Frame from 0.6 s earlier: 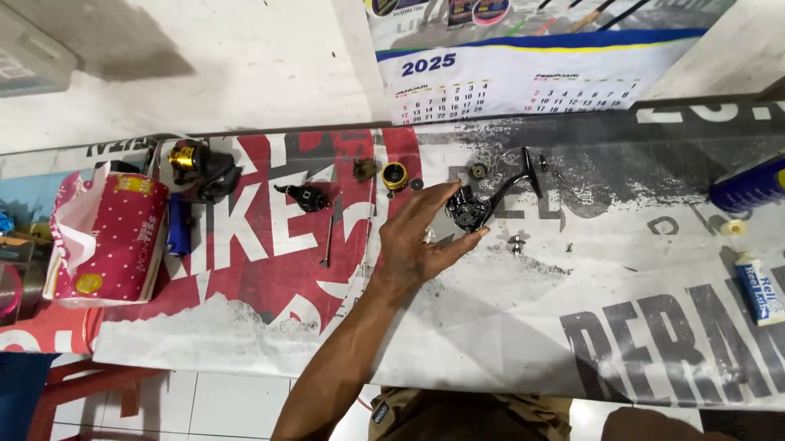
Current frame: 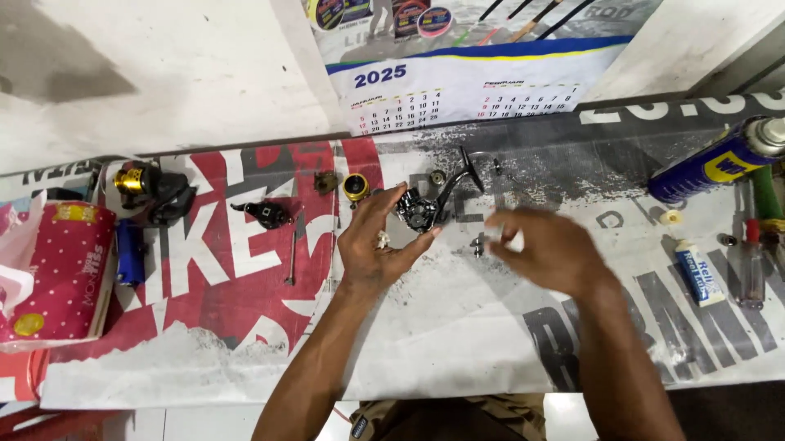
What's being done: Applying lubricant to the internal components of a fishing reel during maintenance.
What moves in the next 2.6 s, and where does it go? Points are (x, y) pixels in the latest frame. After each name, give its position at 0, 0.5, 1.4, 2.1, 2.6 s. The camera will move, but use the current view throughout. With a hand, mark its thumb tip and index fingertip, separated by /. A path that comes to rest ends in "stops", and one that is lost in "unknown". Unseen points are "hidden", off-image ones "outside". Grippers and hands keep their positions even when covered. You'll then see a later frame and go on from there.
right hand: (491, 250)/(490, 229) (479, 254)/(475, 237) (479, 242)/(467, 223) (474, 240)/(456, 222) (472, 241)/(465, 229)

